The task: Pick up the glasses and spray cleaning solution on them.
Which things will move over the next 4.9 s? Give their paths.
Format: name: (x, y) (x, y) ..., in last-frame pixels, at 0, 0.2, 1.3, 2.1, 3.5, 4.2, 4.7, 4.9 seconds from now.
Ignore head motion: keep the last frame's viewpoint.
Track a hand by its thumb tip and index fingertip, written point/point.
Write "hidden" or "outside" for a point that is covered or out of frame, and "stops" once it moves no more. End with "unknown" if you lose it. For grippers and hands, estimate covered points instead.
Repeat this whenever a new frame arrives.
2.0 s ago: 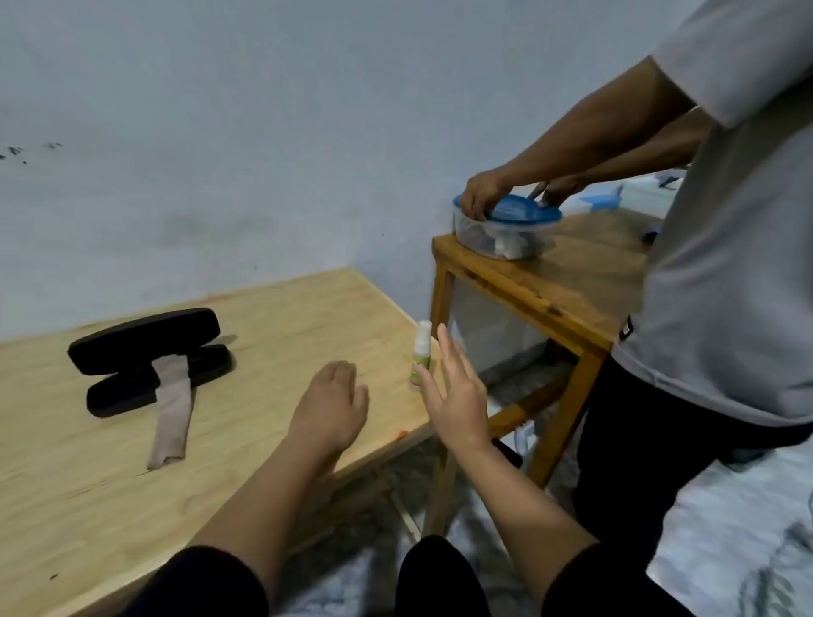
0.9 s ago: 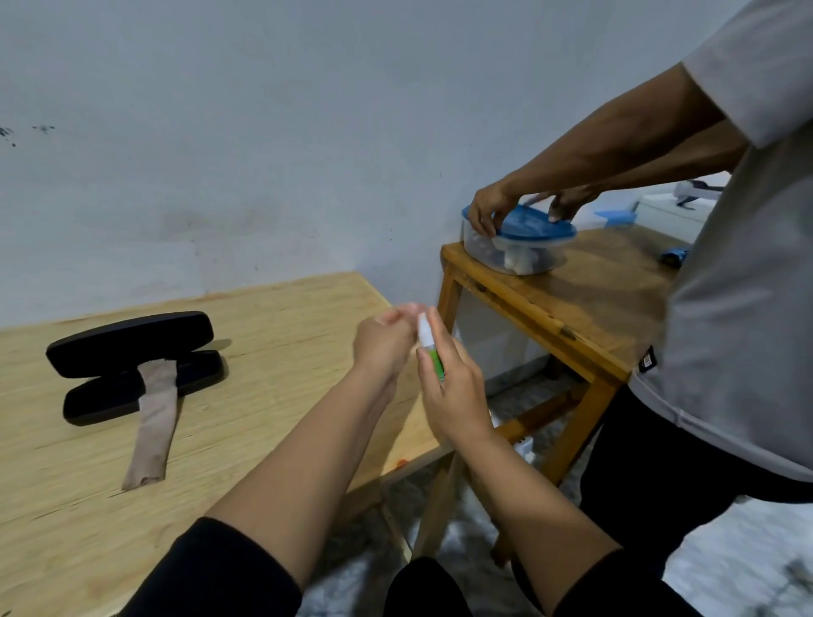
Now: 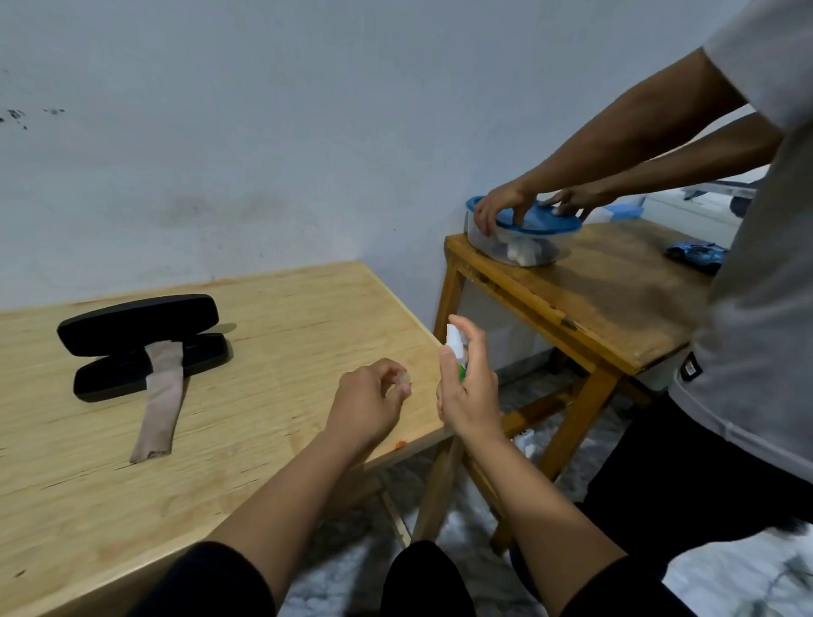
small spray bottle with green label: (457, 359) (457, 359) (235, 263) outside outside (2, 390) outside outside
left hand: (409, 381)/(407, 371) (409, 380)/(403, 366) (115, 265)/(91, 242) outside outside outside outside outside
right hand: (440, 347)/(442, 318) (437, 344)/(440, 317) (204, 250)/(200, 211) outside outside outside outside outside

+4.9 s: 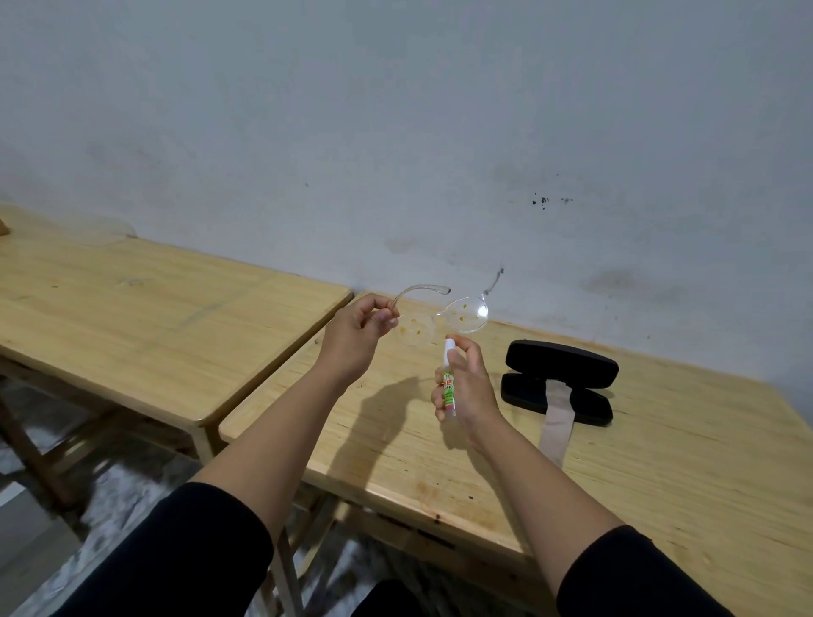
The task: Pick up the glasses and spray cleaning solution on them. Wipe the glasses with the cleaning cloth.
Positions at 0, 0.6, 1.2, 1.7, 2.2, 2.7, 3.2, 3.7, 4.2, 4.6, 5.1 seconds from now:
small spray bottle with green label: (448, 378) (618, 382) outside outside outside stops
clear-framed glasses: (434, 314) (542, 323) (780, 422) (798, 442) (666, 365) (479, 338) (474, 343) (477, 340) (484, 350) (513, 370) (518, 384)
beige cleaning cloth: (556, 422) (556, 422) (556, 422) (556, 422) (556, 422) (556, 422) (553, 436) (555, 441) (553, 440) (558, 378) (557, 386)
left hand: (384, 313)/(397, 319) (488, 313)/(504, 321) (725, 397)/(752, 417) (755, 413)/(781, 434) (625, 346)/(637, 354) (437, 325)/(449, 331) (437, 331)/(449, 336) (440, 331)/(453, 335) (446, 337)/(456, 343) (468, 354)/(481, 363) (475, 370)/(487, 378)
right hand: (449, 353)/(443, 339) (636, 356)/(636, 332) outside outside outside (575, 391)/(554, 382) (556, 389)/(540, 375) (561, 411)/(551, 401) (555, 430)/(553, 431) (574, 374)/(572, 377) (573, 378)/(575, 377)

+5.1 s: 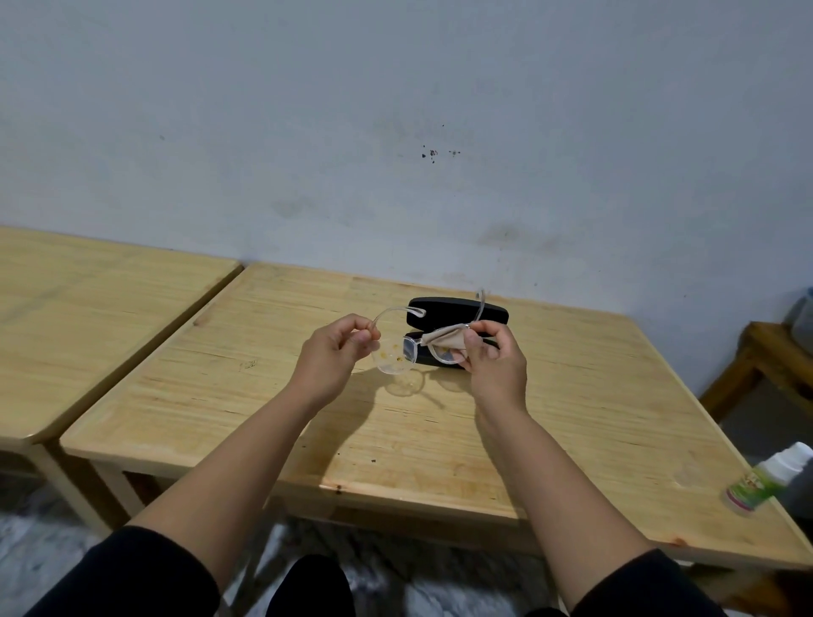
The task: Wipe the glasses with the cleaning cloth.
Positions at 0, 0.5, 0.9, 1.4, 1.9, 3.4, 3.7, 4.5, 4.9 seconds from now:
clear-framed glasses: (417, 342) (428, 339) (431, 338) (430, 342) (439, 335) (435, 344) (432, 348) (450, 341) (439, 350)
beige cleaning cloth: (447, 338) (452, 339) (432, 345) (447, 363) (459, 337) (452, 355) (455, 382) (465, 352) (465, 377)
left hand: (368, 333)/(380, 339) (377, 332)/(392, 338) (379, 319)/(395, 324) (373, 322)/(387, 333) (384, 331)/(389, 331) (367, 331)/(385, 332) (364, 329)/(381, 331) (387, 334)/(401, 335) (376, 335)/(384, 336)
right hand: (464, 329)/(464, 327) (468, 339)/(463, 325) (455, 348)/(443, 332) (466, 358)/(454, 350) (476, 339)/(471, 318) (456, 346)/(444, 349) (460, 370)/(451, 382) (479, 343)/(463, 338) (467, 364)/(458, 376)

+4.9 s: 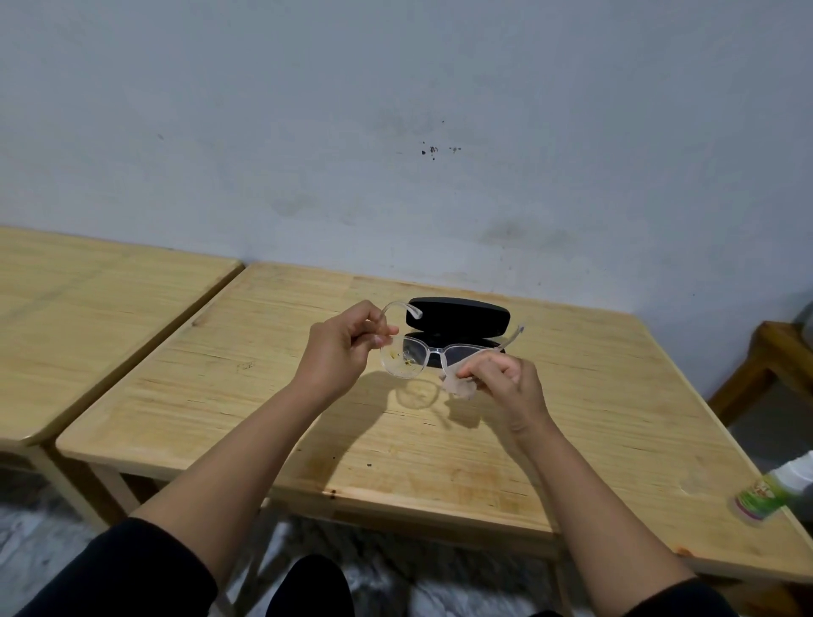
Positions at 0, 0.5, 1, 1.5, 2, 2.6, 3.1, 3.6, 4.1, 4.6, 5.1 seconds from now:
clear-framed glasses: (436, 352) (429, 349) (437, 343) (450, 348) (447, 358) (461, 348) (456, 353) (453, 345) (438, 347) (456, 341) (455, 348)
beige cleaning cloth: (459, 382) (454, 365) (425, 360) (423, 354) (401, 374) (430, 356) (411, 372) (415, 359) (398, 383) (430, 357) (404, 368)
left hand: (372, 336)/(379, 338) (374, 336)/(379, 338) (382, 338)/(384, 338) (398, 352)/(399, 354) (395, 347)/(393, 351) (402, 352)/(401, 353) (401, 347)/(406, 350) (401, 347)/(403, 349) (382, 347)/(382, 353) (400, 354)/(401, 361) (392, 336)/(393, 341)
right hand: (464, 367)/(455, 379) (463, 369)/(459, 358) (431, 366)/(432, 357) (439, 356)/(432, 341) (412, 361)/(396, 355) (446, 360)/(441, 341) (424, 363)/(411, 350) (422, 357)/(412, 342) (412, 371)/(394, 371) (446, 355)/(441, 340) (417, 356)/(401, 350)

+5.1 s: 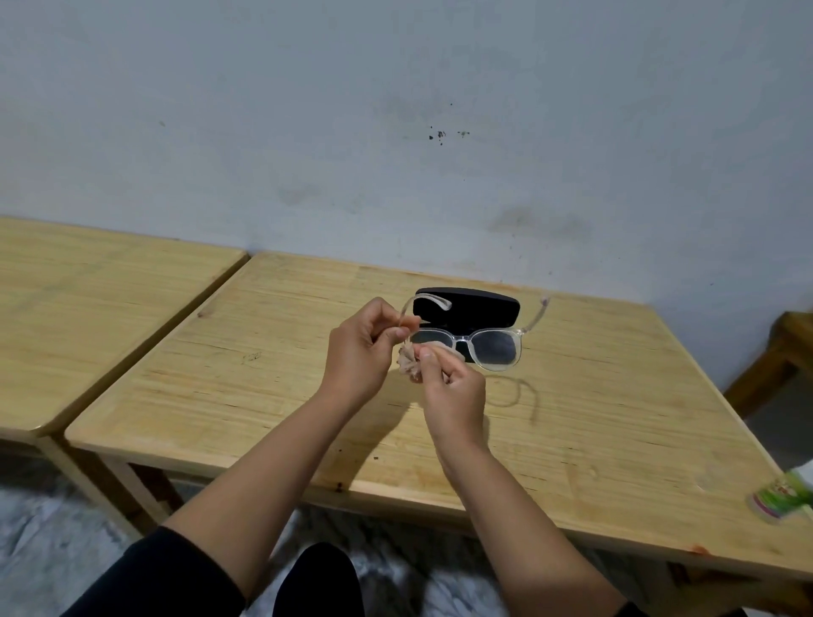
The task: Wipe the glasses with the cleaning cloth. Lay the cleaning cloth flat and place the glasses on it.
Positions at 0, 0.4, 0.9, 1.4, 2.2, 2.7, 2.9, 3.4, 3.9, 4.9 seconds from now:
clear-framed glasses: (462, 340) (437, 327) (311, 315) (235, 346) (248, 353) stops
beige cleaning cloth: (410, 360) (406, 358) (410, 367) (381, 383) (381, 367) (442, 371) (469, 372) (448, 357) (468, 340) (484, 325)
left hand: (398, 327)/(399, 332) (378, 333)/(379, 335) (239, 328)/(243, 323) (161, 365)/(176, 351) (165, 367)/(181, 333) (424, 370)/(435, 346) (451, 366)/(455, 366) (441, 330)/(438, 337) (441, 336)/(447, 331) (423, 272)/(425, 253)
right hand: (424, 348)/(408, 341) (424, 350)/(409, 341) (433, 362)/(415, 353) (405, 374)/(385, 371) (401, 361)/(383, 356) (438, 364)/(437, 351) (454, 366)/(466, 347) (445, 342)/(445, 337) (499, 313)/(498, 306) (558, 305)/(560, 303)

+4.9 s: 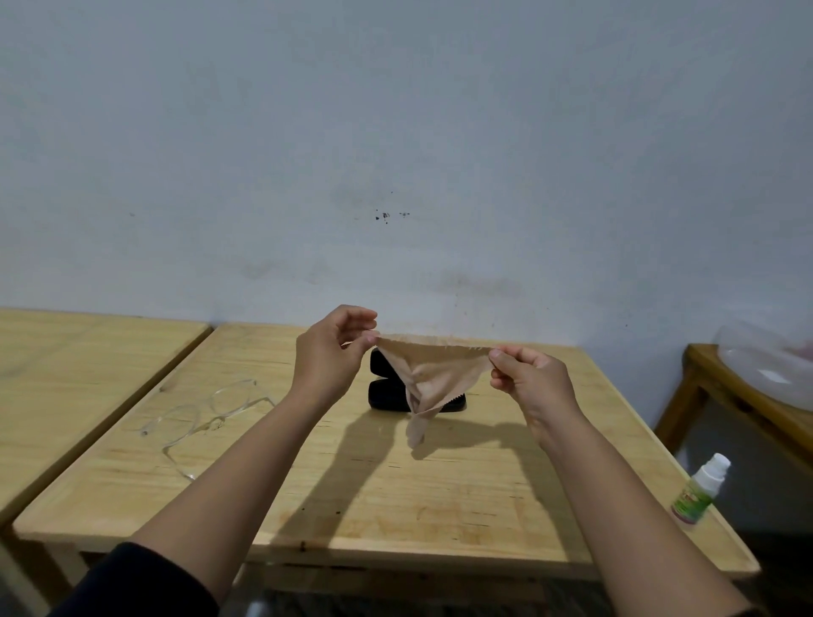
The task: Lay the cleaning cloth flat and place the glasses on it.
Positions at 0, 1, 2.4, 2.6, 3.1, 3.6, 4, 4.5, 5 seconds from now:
beige cleaning cloth: (428, 377) (433, 492) (432, 458) (432, 455) (430, 465) (423, 502) (425, 490) (394, 479) (394, 479)
left hand: (373, 335)/(374, 318) (382, 482)/(390, 466) (406, 400)/(399, 396) (397, 399)/(389, 392) (411, 433)/(411, 424) (398, 481)/(388, 459) (400, 448)/(391, 434) (237, 420)/(256, 409) (155, 464)/(170, 445)
right hand: (488, 354)/(489, 353) (483, 488)/(473, 482) (458, 411)/(460, 412) (463, 410)/(467, 410) (457, 431)/(452, 420) (456, 478)/(452, 466) (458, 446)/(456, 442) (366, 400)/(347, 394) (292, 416)/(267, 412)

